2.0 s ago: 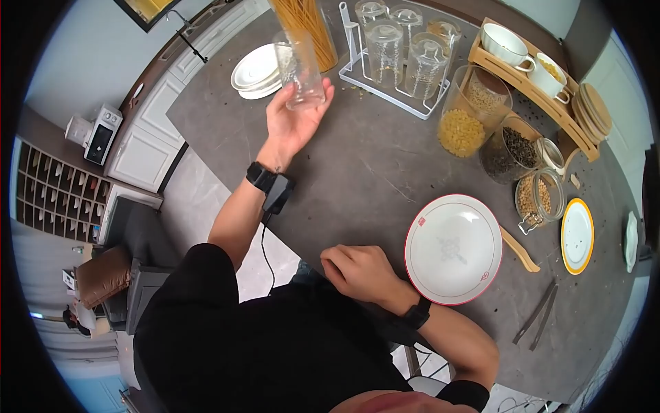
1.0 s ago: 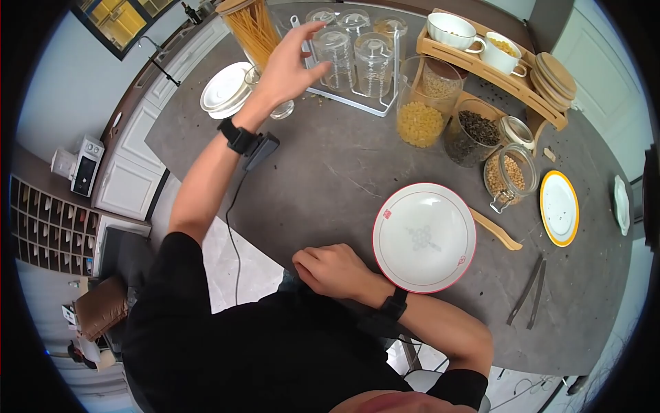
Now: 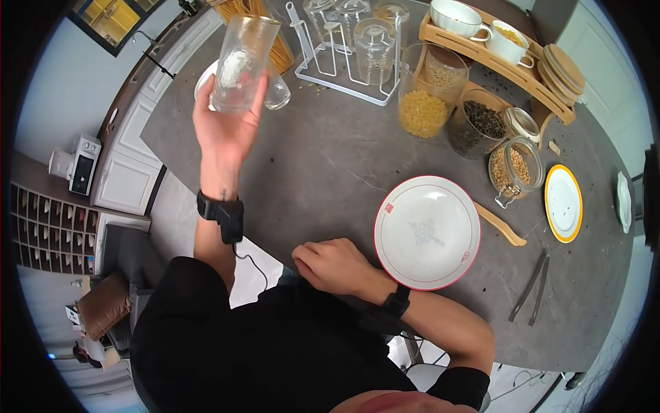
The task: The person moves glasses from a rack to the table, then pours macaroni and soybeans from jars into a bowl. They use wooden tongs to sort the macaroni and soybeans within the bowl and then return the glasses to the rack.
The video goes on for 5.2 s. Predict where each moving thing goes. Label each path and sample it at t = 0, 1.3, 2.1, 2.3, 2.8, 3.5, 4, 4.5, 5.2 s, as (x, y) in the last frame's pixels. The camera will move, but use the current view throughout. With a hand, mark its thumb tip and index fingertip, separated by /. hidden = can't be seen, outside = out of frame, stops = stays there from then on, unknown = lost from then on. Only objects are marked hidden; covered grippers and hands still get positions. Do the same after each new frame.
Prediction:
clear gold-rimmed drinking glass: (243, 64) (291, 92) (276, 86) (276, 86) (276, 86) (276, 86) (276, 86) (276, 86) (240, 117)
clear gold-rimmed drinking glass: (374, 52) (374, 52) (374, 52) (381, 37) (261, 16) (213, 122) (235, 101) (237, 95) (237, 95)
left hand: (212, 76)/(234, 64) (317, 110)/(291, 86) (372, 70)/(372, 29) (397, 61)/(389, 17) outside (220, 131)/(227, 111) (255, 111)/(235, 92) (276, 102)/(260, 76) (233, 120)/(214, 119)

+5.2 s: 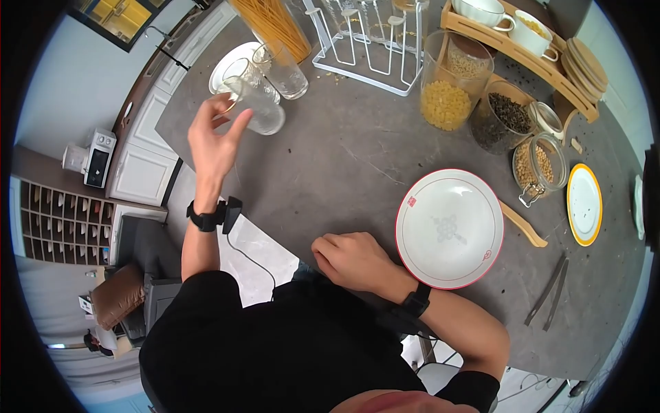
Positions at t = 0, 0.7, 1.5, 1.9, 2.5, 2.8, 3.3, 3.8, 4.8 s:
clear gold-rimmed drinking glass: (254, 106) (233, 102) stops
dark metal tongs: (550, 291) (550, 291) (550, 291) (550, 291) (550, 291) (550, 291) (550, 291) (550, 291) (501, 24)
left hand: (248, 111)/(228, 110) (230, 96)/(211, 98) (249, 102)/(241, 77) (412, 143)/(433, 115) (436, 149)/(439, 151) stops
right hand: (321, 255)/(323, 251) (323, 253)/(328, 253) (485, 222)/(475, 207) (521, 207)/(519, 199) (515, 210)/(510, 203) (520, 205)/(518, 199) (532, 204)/(534, 197) (565, 264)/(586, 256) (569, 29)/(579, 9)

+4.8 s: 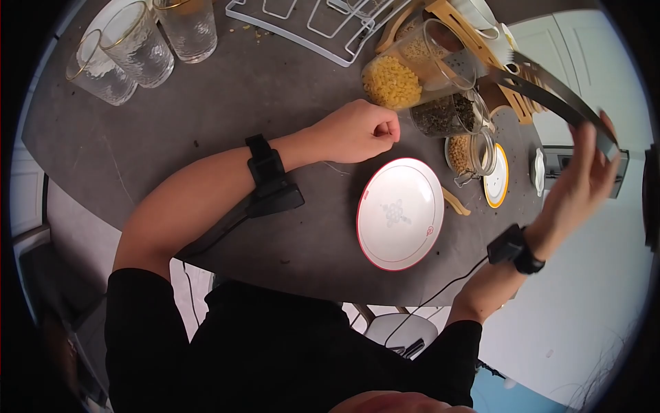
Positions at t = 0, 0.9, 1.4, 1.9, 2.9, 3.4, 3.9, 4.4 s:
dark metal tongs: (552, 95) (433, 58) (434, 58) (469, 60) (479, 247) (474, 238) stops
clear macaroni jar: (417, 67) (417, 67) (417, 67) (417, 67) (417, 67) (417, 67) (420, 68) (431, 88)
right hand: (588, 125)/(598, 110) (446, 48)/(462, 46) (446, 48)/(459, 44) (489, 53)/(500, 50) (491, 235)/(502, 225) (487, 209)/(496, 209) (438, 88)/(462, 78) (430, 134)/(462, 141)

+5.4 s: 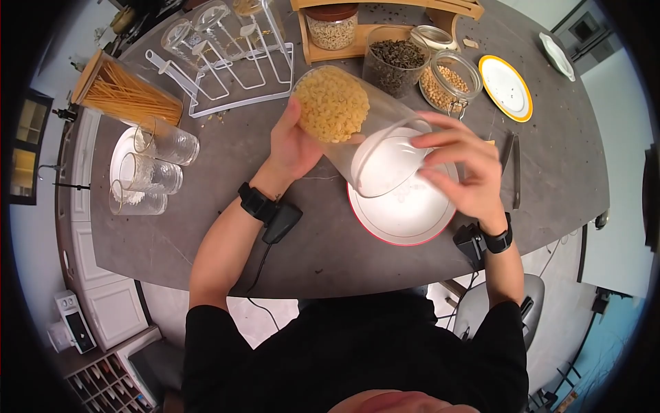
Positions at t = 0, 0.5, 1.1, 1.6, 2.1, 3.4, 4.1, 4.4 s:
portion of dry yellow macaroni: (333, 107) (340, 111) (349, 117) (351, 122) (356, 129) (410, 201) (405, 195) (405, 195)
left hand: (285, 92)/(335, 83) (298, 105)/(332, 86) (302, 105)/(332, 79) unknown
right hand: (420, 171)/(426, 162) (422, 155)/(421, 144) (422, 156)/(421, 149) (422, 155)/(422, 150) (421, 156)/(423, 152) (421, 156)/(424, 153) (426, 151)/(425, 148) (431, 147)/(427, 143)

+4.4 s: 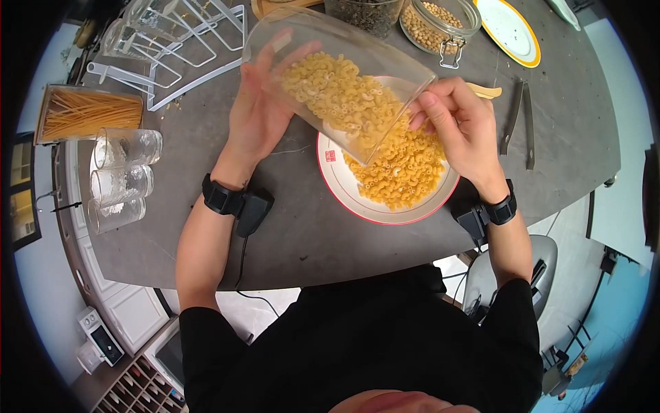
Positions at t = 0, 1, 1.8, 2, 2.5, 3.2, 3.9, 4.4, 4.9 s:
clear macaroni jar: (336, 84) (274, 4) (266, 29) stops
white bowl with red rim: (389, 151) (389, 151) (389, 151) (389, 151) (387, 150) (378, 150) (361, 154) stops
portion of dry yellow macaroni: (398, 167) (398, 167) (398, 167) (398, 167) (384, 156) (372, 156) (359, 160) (354, 164) (350, 164)
left hand: (239, 59)/(292, 32) (302, 89)/(336, 62) (314, 98)/(336, 68) (323, 107)/(338, 71) (339, 119)/(351, 89) (327, 120)/(355, 91) (311, 122)/(347, 94) (327, 118)/(349, 93) (323, 114)/(349, 92)
right hand: (422, 99)/(416, 95) outside outside (367, 96)/(361, 62) (410, 187)/(395, 140) (392, 161)/(382, 133) (399, 127)/(389, 117) (382, 167)/(370, 153) (373, 145)/(362, 116)

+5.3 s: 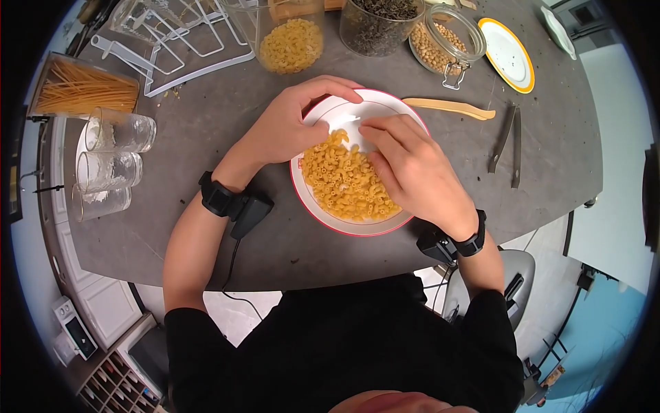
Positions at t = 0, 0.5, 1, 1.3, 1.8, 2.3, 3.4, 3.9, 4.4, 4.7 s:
portion of dry yellow macaroni: (349, 179) (362, 186) (367, 188) (366, 193) (367, 196) (370, 198) (366, 193) stops
left hand: (325, 125)/(356, 103) (339, 134)/(364, 123) (347, 165)/(354, 155) (361, 164)/(368, 150) (356, 177)/(361, 167) (349, 206)/(364, 176) (335, 161)/(360, 152) (335, 165)/(357, 158) (337, 161)/(359, 155) (337, 164)/(357, 160)
right hand: (376, 159)/(368, 135) (407, 151)/(396, 136) (406, 157)/(402, 146) (393, 171)/(392, 163) (393, 172)/(393, 165) (394, 174)/(385, 166) (414, 149)/(397, 134) (405, 156)/(390, 143) (396, 167)/(389, 161) (393, 170)/(388, 168)

